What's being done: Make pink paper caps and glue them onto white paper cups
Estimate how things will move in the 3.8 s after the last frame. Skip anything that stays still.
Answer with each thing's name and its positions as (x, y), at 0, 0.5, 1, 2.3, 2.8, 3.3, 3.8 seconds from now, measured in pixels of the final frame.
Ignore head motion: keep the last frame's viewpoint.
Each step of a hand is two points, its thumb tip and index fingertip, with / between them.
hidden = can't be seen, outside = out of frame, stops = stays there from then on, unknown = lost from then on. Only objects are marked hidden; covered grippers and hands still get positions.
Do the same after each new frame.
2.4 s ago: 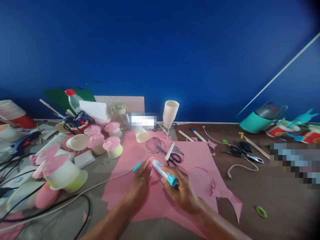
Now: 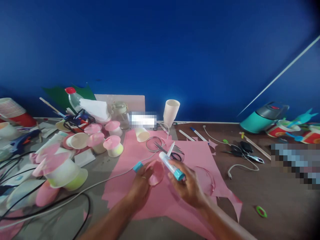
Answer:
blue and white glue stick: (171, 167) (163, 177) (169, 165) (178, 160) (163, 159) (160, 179) (161, 185)
pink paper cap: (155, 172) (151, 171) (154, 172) (150, 166) (149, 166) (147, 165) (158, 176)
left hand: (156, 164)/(157, 161) (154, 163)/(156, 161) (153, 163)/(154, 163) (149, 162)/(149, 159) unknown
right hand: (170, 173)/(167, 162) (164, 184)/(158, 173) (170, 170)/(166, 160) (175, 166)/(173, 156) (167, 170)/(159, 163) (155, 185)/(156, 166) (165, 173)/(163, 169)

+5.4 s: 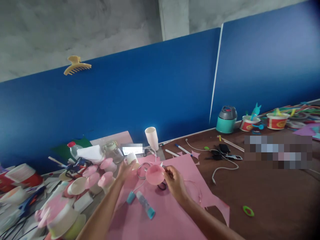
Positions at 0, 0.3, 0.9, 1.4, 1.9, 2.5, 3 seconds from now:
pink paper cap: (155, 175) (160, 170) (147, 187) (146, 191) (147, 194) (146, 194) (144, 194)
white paper cup: (132, 161) (137, 185) (150, 199) (148, 203) (147, 203) hidden hidden
left hand: (137, 160)/(131, 161) (141, 193)/(134, 177) (154, 203)/(149, 184) (149, 204)/(145, 185) (150, 206)/(145, 188) (149, 207)/(145, 188) (150, 209)/(146, 186)
right hand: (164, 171)/(163, 174) (168, 168)/(167, 170) (157, 190)/(151, 191) (154, 203)/(152, 178) (149, 201)/(147, 181) (149, 204)/(147, 181) (152, 210)/(144, 184)

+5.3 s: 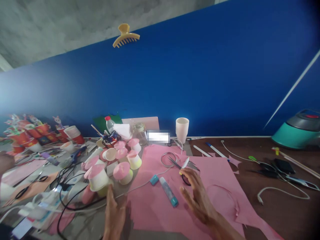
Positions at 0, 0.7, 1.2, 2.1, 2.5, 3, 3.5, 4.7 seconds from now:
white paper cup with yellow-green patch: (135, 161) (137, 162) (170, 173) (174, 182) (172, 184) (175, 181) (178, 179) (176, 180)
pink paper cap: (132, 154) (145, 160) (158, 166) (162, 164) (156, 169) (151, 163) (154, 165) (150, 165)
left hand: (123, 189)/(114, 180) (139, 158)/(137, 146) (169, 174)/(161, 150) (159, 165)/(162, 167) (160, 167)/(160, 167) (153, 162)/(153, 167) (154, 165)/(151, 167) (146, 160)/(150, 158)
right hand: (182, 186)/(180, 173) (181, 185)/(179, 173) (183, 189)/(185, 168) (181, 183)/(176, 178) (180, 185)/(175, 181) (182, 183)/(177, 176) (183, 182)/(184, 172) (183, 184)/(182, 177)

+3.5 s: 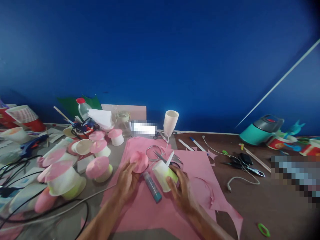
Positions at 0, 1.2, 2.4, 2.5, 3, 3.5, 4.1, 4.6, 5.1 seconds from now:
blue and white glue stick: (152, 187) (152, 187) (152, 187) (152, 187) (158, 186) (169, 170) (158, 168) (149, 178) (153, 177)
white paper cup with yellow-green patch: (165, 176) (163, 178) (156, 182) (156, 182) (156, 182) (156, 182) (156, 182) hidden hidden
pink paper cap: (139, 161) (134, 161) (131, 160) (130, 160) (134, 163) (144, 174) (145, 173) stops
left hand: (138, 160)/(134, 163) (129, 155)/(134, 153) (124, 154)/(131, 149) (124, 154)/(132, 150) (128, 155)/(136, 154) (144, 163)/(149, 163) (147, 165)/(147, 161) (141, 160)/(149, 164) (139, 159)/(150, 160)
right hand: (168, 177)/(169, 167) (168, 179)/(167, 172) (151, 201)/(152, 195) (151, 203)/(151, 194) (166, 193)/(156, 182) (183, 166)/(172, 165) (160, 174)/(157, 166) (144, 188)/(145, 176) (151, 181)/(148, 175)

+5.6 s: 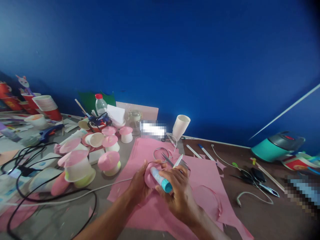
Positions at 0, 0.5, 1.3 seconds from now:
blue and white glue stick: (161, 180) (156, 183) (165, 175)
right hand: (158, 183)/(158, 175) (163, 187)/(150, 179) (165, 176)/(164, 171)

